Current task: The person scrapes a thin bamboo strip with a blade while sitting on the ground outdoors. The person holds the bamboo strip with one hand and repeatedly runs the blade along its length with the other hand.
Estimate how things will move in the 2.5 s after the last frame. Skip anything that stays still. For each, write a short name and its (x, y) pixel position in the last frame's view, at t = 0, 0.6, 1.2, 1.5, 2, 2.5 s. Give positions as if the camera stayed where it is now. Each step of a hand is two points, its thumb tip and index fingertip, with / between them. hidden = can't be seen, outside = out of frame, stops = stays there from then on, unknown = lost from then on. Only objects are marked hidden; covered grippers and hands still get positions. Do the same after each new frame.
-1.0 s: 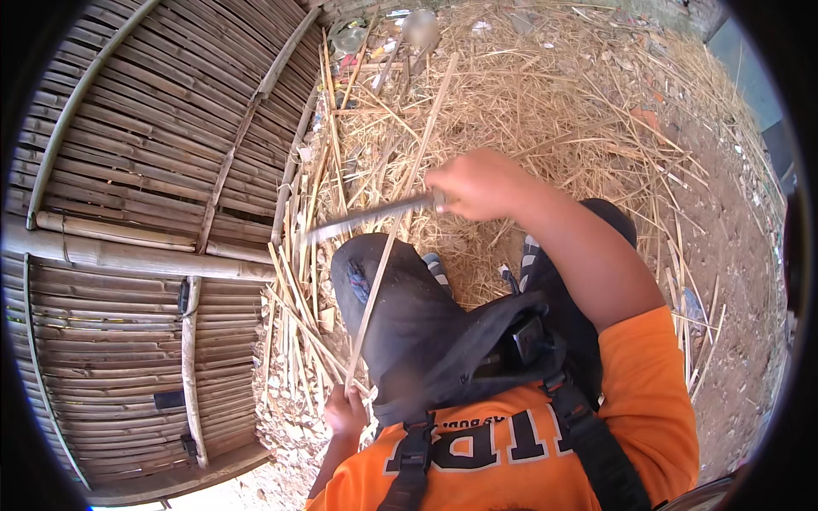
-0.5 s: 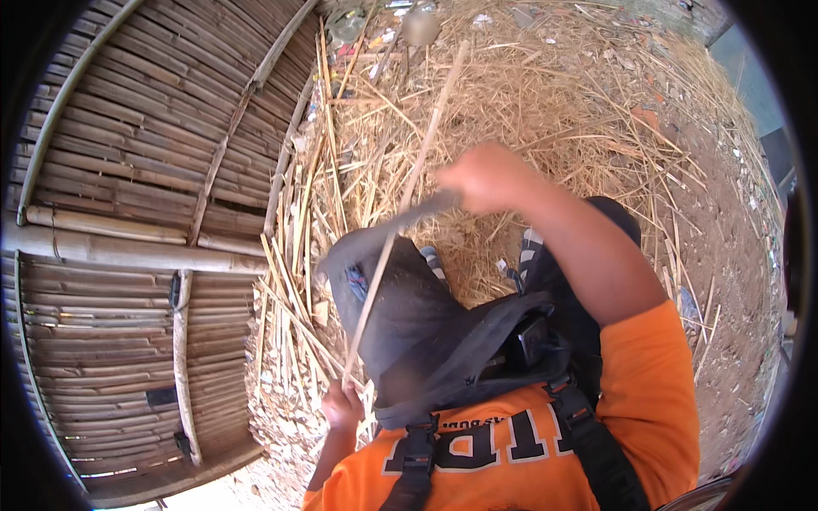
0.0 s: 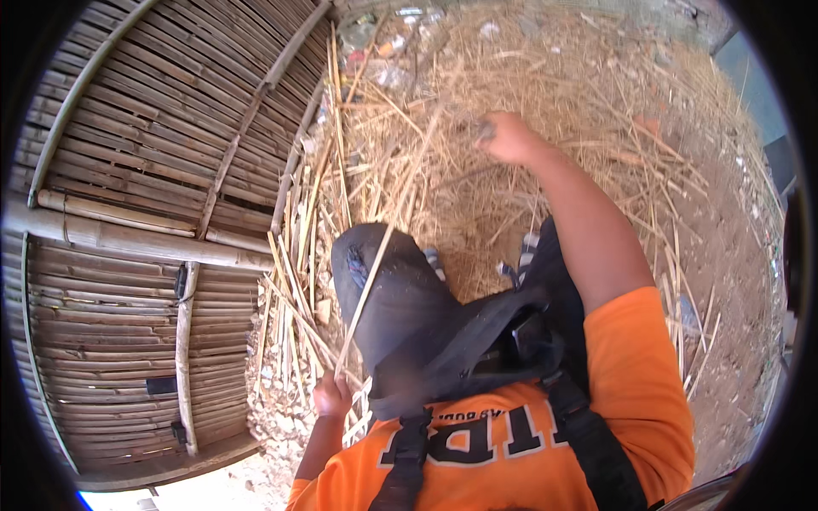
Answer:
long metal knife: (463, 123) (469, 70) (526, 62) (518, 32) (575, 92) (593, 98)
thin bamboo strip: (387, 236) (391, 225) (277, 219) (262, 239) hidden hidden
left hand: (341, 377)/(337, 380) (333, 384)/(336, 389) (304, 345)/(315, 359) (294, 340)/(298, 348) (366, 343)/(351, 346) (400, 338)/(391, 333)
right hand: (479, 139)/(482, 129) (490, 125)/(492, 122) (505, 100)/(515, 104) (501, 80)/(510, 81) (562, 118)/(568, 121) (576, 112)/(585, 119)

